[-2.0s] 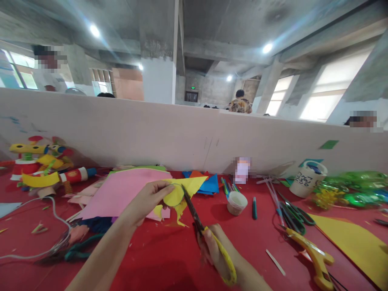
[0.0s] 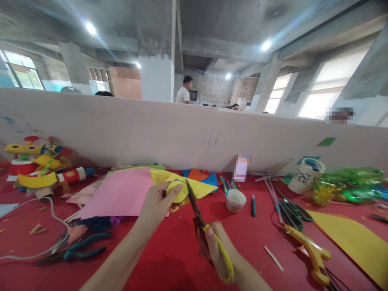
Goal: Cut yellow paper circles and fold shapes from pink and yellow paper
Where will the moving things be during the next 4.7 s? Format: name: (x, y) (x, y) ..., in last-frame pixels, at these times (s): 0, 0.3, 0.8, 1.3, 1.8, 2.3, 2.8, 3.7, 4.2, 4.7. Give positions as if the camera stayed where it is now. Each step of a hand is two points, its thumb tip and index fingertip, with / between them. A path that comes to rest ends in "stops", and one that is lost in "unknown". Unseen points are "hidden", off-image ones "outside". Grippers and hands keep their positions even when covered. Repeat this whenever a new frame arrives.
yellow paper piece with cutouts: (184, 188) (187, 192) (187, 188) (189, 194) (189, 195) (189, 194) (186, 192) (185, 193) (185, 194) (175, 227)
left hand: (182, 186)/(182, 195) (181, 186)/(179, 197) (180, 184)/(181, 187) (182, 188)/(181, 196) (184, 189)/(182, 196) (183, 191)/(184, 190) (183, 190)/(186, 190) (182, 189)/(177, 198) (182, 192)/(176, 201) (185, 197)/(175, 209)
right hand: (204, 227)/(203, 248) (202, 228)/(206, 248) (211, 221)/(202, 249) (204, 230)/(205, 249) (205, 229)/(204, 251) (204, 230)/(206, 250) (202, 233)/(206, 252) stops

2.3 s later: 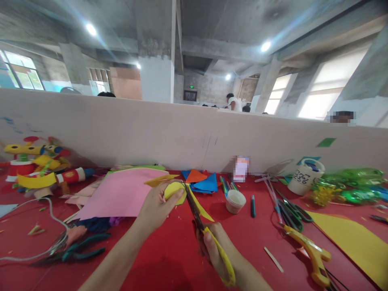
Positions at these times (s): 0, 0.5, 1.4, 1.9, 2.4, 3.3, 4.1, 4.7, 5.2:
scissors with yellow and red handles: (203, 230) (202, 231) (202, 231) (202, 231) (207, 226) (216, 217) (204, 232) stops
yellow paper piece with cutouts: (188, 195) (185, 193) (184, 194) (184, 195) (173, 229) stops
yellow paper circle: (175, 192) (173, 193) (173, 193) (174, 196) (176, 199) (192, 218) (180, 208) stops
left hand: (183, 191)/(184, 191) (183, 191)/(185, 191) (181, 190)/(176, 199) (181, 193)/(176, 201) (185, 198)/(175, 210) (199, 212)/(194, 222) (190, 202)/(186, 210) stops

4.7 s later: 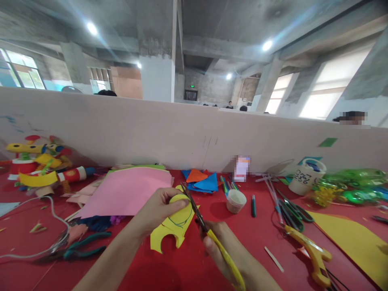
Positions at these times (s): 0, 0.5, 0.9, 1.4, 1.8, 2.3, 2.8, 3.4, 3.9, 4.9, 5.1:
scissors with yellow and red handles: (206, 230) (206, 230) (207, 227) (228, 230) (255, 239) (255, 243) stops
yellow paper piece with cutouts: (173, 226) (173, 226) (173, 226) (173, 226) (173, 226) (173, 226) (194, 209) (189, 219) (198, 227) (209, 173) (214, 175)
yellow paper circle: (179, 208) (180, 208) (179, 207) (184, 202) (175, 207) (173, 194) (175, 185) stops
left hand: (190, 202)/(185, 211) (189, 203)/(185, 211) (189, 200)/(182, 211) (186, 195)/(185, 193) (178, 202)/(176, 201) (172, 193)/(169, 192) (179, 190)/(180, 189) (187, 214)/(188, 216) (187, 219)/(190, 209) (184, 210)/(189, 214) (183, 216)/(183, 217)
right hand: (202, 239)/(204, 247) (202, 237)/(203, 249) (194, 232)/(213, 242) (226, 234)/(239, 240) (271, 249)/(273, 249) (184, 246)/(176, 226) (204, 212)/(203, 208) (201, 215)/(200, 212) (201, 212)/(198, 210) (211, 168)/(213, 162) (196, 214)/(194, 199)

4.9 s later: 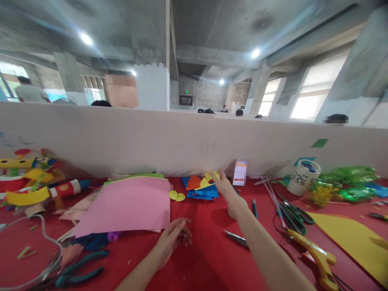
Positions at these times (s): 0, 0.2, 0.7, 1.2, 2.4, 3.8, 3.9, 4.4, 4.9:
yellow paper circle: (173, 195) (173, 195) (173, 195) (185, 204) (202, 246) (208, 238) (209, 237) (207, 223) (207, 223)
yellow paper circle: (181, 197) (181, 197) (181, 197) (193, 206) (188, 216) stops
left hand: (186, 221)/(191, 224) (185, 227)/(185, 228) (166, 217)/(160, 201) (194, 224)/(191, 211) (192, 253)/(202, 250) (188, 237)/(190, 241) (185, 234)/(187, 238) (157, 227)/(158, 216) (156, 231)/(160, 233)
right hand: (211, 174)/(212, 168) (198, 224)/(196, 208) (209, 252)/(202, 248) (210, 253)/(202, 249) (214, 254)/(210, 255) (212, 239)/(208, 236) (212, 239)/(208, 233) (215, 243)/(207, 230) (212, 244)/(206, 244)

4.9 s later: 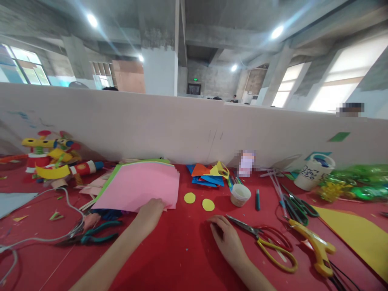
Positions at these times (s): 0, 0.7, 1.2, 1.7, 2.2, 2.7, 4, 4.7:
pink paper sheet: (139, 187) (141, 191) (173, 261) (177, 257) (179, 255) (179, 251) (180, 251) (182, 253)
left hand: (162, 209)/(166, 211) (170, 195)/(168, 203) outside/(215, 286) outside outside outside outside outside
right hand: (213, 224)/(207, 223) (211, 224)/(207, 222) (221, 244)/(218, 240) outside outside outside outside outside/(240, 283)

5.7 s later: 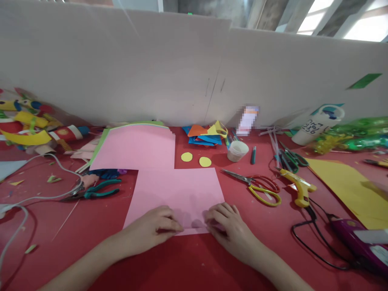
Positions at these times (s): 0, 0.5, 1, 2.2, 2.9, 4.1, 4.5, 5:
left hand: (176, 231)/(186, 235) (174, 235)/(183, 241) (168, 237)/(176, 241) (154, 237)/(149, 236) (143, 235)/(139, 235) (135, 235)/(126, 237) (134, 236)/(125, 240) (129, 236)/(121, 236)
right hand: (213, 225)/(206, 224) (202, 241)/(191, 230) (190, 251)/(179, 233) (172, 256)/(163, 237) (162, 257)/(153, 239) (162, 255)/(152, 238) (162, 255)/(153, 239) (156, 260)/(146, 238)

